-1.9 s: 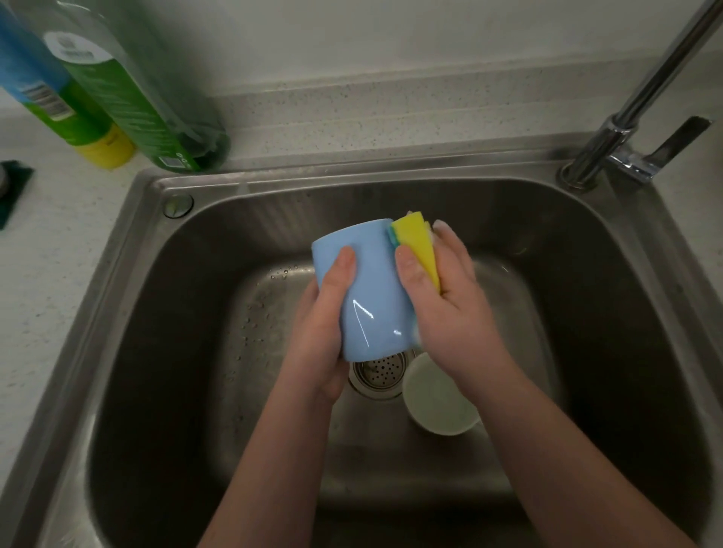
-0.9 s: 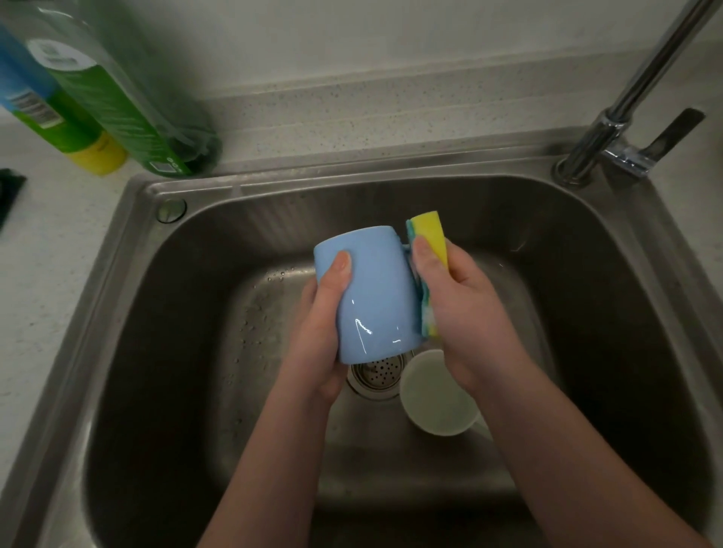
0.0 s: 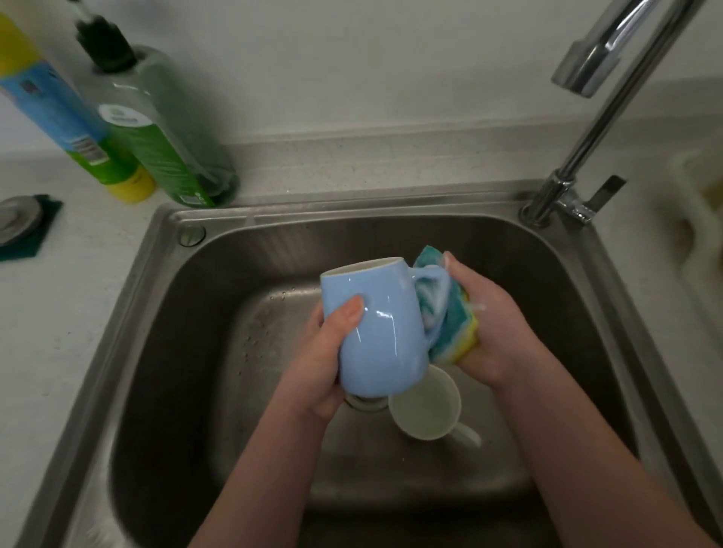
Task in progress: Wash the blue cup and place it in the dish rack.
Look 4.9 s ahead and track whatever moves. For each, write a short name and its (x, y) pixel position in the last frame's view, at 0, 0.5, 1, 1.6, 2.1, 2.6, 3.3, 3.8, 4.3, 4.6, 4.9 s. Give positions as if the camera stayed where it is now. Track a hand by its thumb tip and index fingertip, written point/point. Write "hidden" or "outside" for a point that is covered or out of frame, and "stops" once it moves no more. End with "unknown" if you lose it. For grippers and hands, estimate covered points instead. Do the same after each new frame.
blue mug: (376, 327) (345, 261) (332, 221) (348, 187) (371, 177) (417, 177) (446, 198) (462, 216) (457, 231) (512, 247) (515, 236)
yellow and green sponge: (446, 307) (426, 301) (450, 210) (458, 165) (459, 157) (463, 152) stops
chrome faucet lever: (600, 197) (600, 197) (600, 197) (600, 197) (600, 197) (591, 199) (578, 203) (603, 193) stops
left hand: (378, 310)/(383, 291) (342, 228)/(332, 225) (340, 183)/(324, 178) (374, 135)/(331, 144) (400, 125)/(351, 139) (453, 131)/(395, 137) (480, 153)/(423, 157) (479, 157)/(460, 186) (420, 166)/(476, 208) (546, 213)/(503, 186) (474, 127)/(527, 176)
right hand: (439, 257)/(404, 276) (408, 272)/(396, 276) (421, 187)/(422, 201) (468, 172)/(476, 164) (476, 174)/(481, 170) (549, 158)/(538, 160) (563, 200)/(554, 212) (516, 157)/(515, 165) (499, 142)/(498, 168) (562, 177)/(552, 195) (579, 174)/(566, 203)

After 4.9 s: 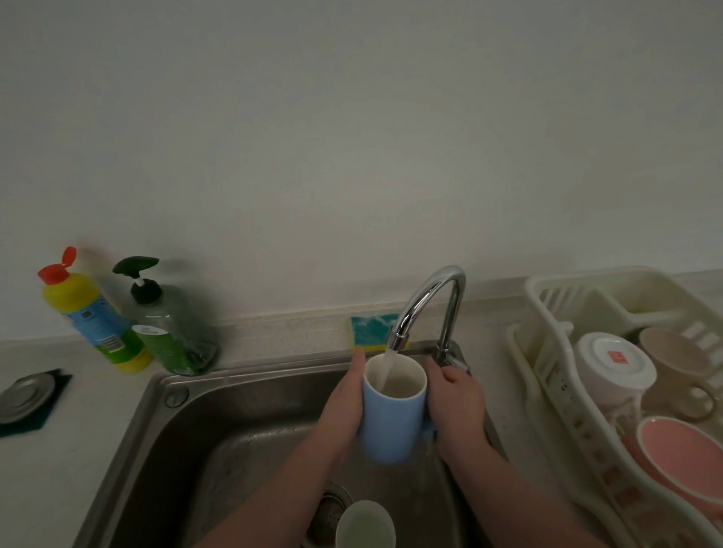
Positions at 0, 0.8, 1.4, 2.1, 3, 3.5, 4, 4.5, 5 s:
blue mug: (393, 408) (409, 430) (362, 421) (396, 423) (386, 407) (389, 403) (380, 413) (383, 420) (395, 408)
left hand: (362, 346)/(396, 371) (380, 363)/(403, 392) (327, 365)/(356, 379) (353, 368)/(372, 396) (352, 359)/(374, 381) (398, 437)/(383, 363) (391, 442)/(378, 367) (391, 451)/(375, 375) (402, 455)/(386, 373)
right hand: (427, 365)/(420, 386) (436, 391)/(434, 398) (388, 375)/(384, 381) (357, 383)/(357, 381) (405, 360)/(412, 375) (412, 383)/(408, 388) (410, 403)/(418, 410) (410, 407)/(420, 413) (413, 409)/(413, 413)

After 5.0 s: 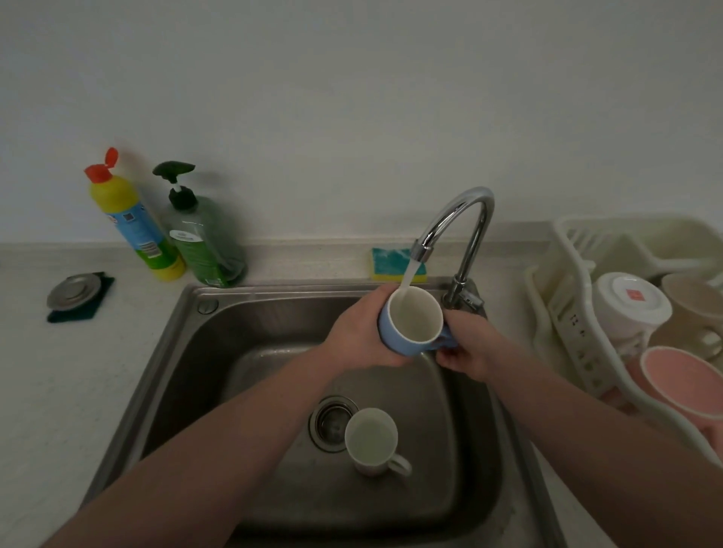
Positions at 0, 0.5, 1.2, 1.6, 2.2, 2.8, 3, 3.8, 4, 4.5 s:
blue mug: (411, 322) (377, 323) (386, 318) (391, 312) (393, 307) (371, 309) (366, 303) (334, 303) (331, 306) (337, 310)
left hand: (415, 360)/(407, 289) (382, 321)/(378, 298) (403, 322)/(382, 288) (406, 322)/(388, 282) (409, 338)/(394, 281) (371, 291)/(373, 303) (371, 294)/(368, 297) (339, 335)/(324, 276) (336, 337)/(321, 278) (338, 344)/(324, 279)
right hand: (428, 325)/(428, 328) (391, 274)/(397, 300) (435, 313)/(429, 318) (468, 292)/(460, 298) (428, 316)/(415, 321) (398, 313)/(387, 287) (393, 315)/(385, 284) (366, 319)/(371, 307) (360, 321)/(368, 310) (364, 325)/(366, 312)

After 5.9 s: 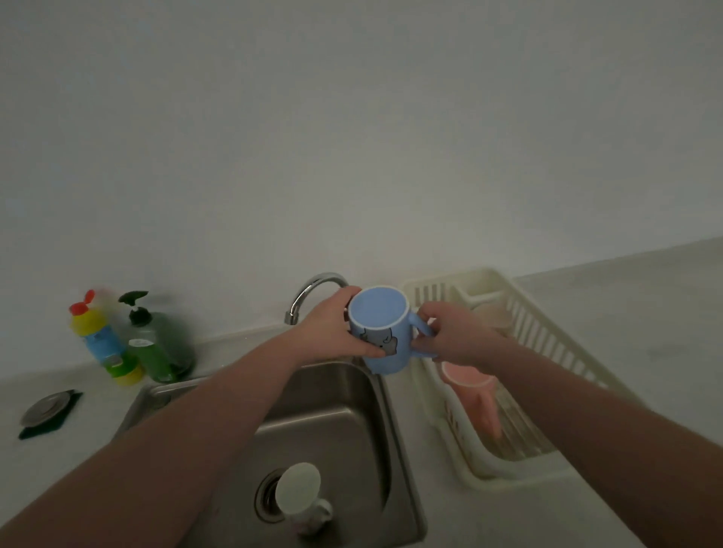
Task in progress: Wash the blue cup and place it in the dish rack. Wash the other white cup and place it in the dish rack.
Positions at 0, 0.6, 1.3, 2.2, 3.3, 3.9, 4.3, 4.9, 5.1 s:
blue mug: (381, 329) (541, 352) (542, 376) (521, 369) (499, 364) stops
left hand: (385, 353)/(371, 300) (532, 368)/(534, 322) (528, 390)/(538, 345) (508, 380)/(522, 334) (431, 337)/(427, 332) (263, 385)/(259, 385) (222, 381)/(220, 381) (226, 363)/(226, 359) (226, 356)/(226, 353)
right hand: (414, 344)/(425, 334) (574, 369)/(598, 369) (573, 387)/(584, 383) (544, 379)/(558, 386) (464, 331)/(472, 341) (329, 364)/(337, 365) (300, 347)/(311, 346) (301, 341)/(326, 321) (293, 343)/(320, 330)

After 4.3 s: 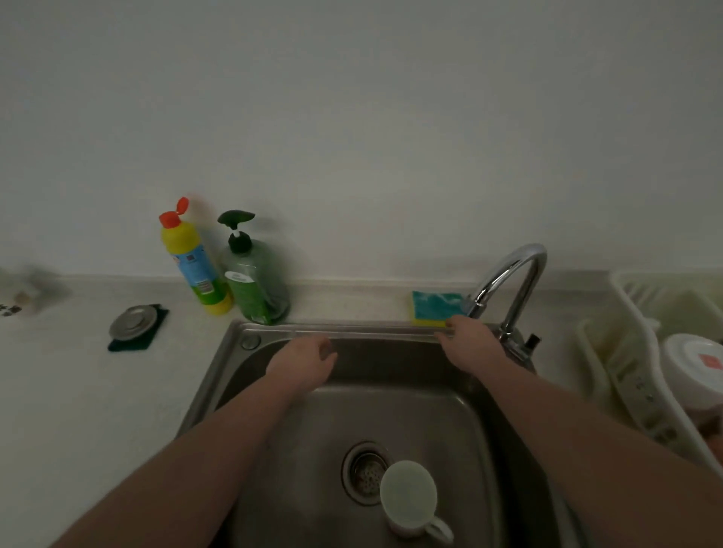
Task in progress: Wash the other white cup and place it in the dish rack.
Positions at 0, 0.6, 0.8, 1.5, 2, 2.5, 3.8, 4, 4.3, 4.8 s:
yellow and green sponge: (438, 308) (432, 308) (426, 309) (304, 254) (279, 231) (278, 231) (411, 389) (445, 419) (467, 437) (467, 441)
white cup with floral print: (409, 498) (409, 498) (409, 498) (409, 498) (409, 498) (409, 498) (409, 498) (409, 498) (406, 498) (404, 478)
left hand: (335, 351)/(329, 347) (333, 320)/(329, 313) (333, 311)/(331, 306) (216, 200)/(201, 202) (239, 200)/(243, 215) (232, 194)/(244, 217) (339, 383)/(324, 385) (387, 430)/(368, 435) (445, 489)/(387, 479) (421, 512)/(389, 431)
right hand: (439, 329)/(448, 327) (424, 311)/(456, 290) (413, 311)/(447, 300) (300, 246)/(312, 244) (274, 223)/(284, 222) (275, 224)/(285, 221) (407, 379)/(418, 373) (439, 410)/(449, 403) (460, 427)/(473, 423) (464, 431)/(472, 425)

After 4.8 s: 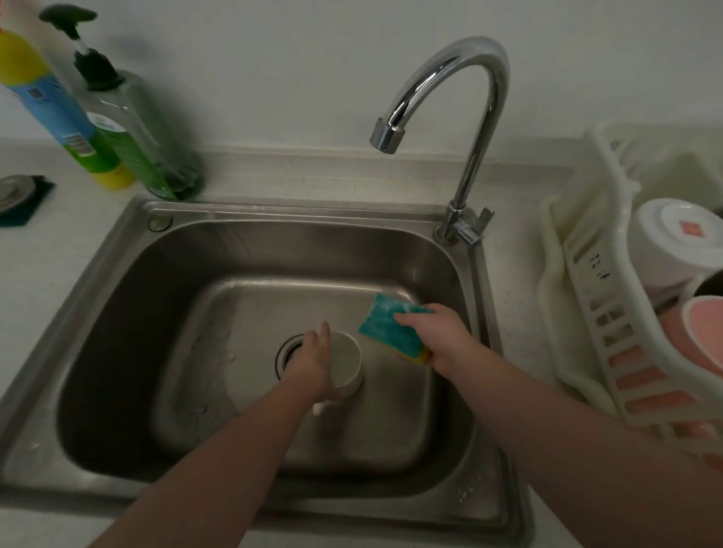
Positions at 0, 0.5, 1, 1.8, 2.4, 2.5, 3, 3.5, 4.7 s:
yellow and green sponge: (398, 328) (387, 329) (382, 327) (368, 302) (372, 285) (372, 283) (330, 237) (278, 196) (262, 200)
white cup with floral print: (338, 366) (337, 352) (333, 345) (272, 298) (260, 264) (258, 264) (277, 233) (296, 184) (279, 174)
left hand: (345, 395)/(320, 320) (326, 373)/(322, 384) (317, 343)/(324, 346) (266, 322)/(269, 314) (234, 295)/(248, 287) (234, 297)/(245, 288) (241, 237)/(233, 259) (244, 187)/(231, 224) (215, 160)/(195, 184)
right hand: (393, 317)/(406, 312) (379, 317)/(392, 312) (375, 315)/(391, 308) (359, 291)/(375, 283) (361, 273)/(376, 262) (361, 272)/(377, 261) (331, 220)/(343, 206) (260, 173)/(278, 171) (289, 228)/(240, 186)

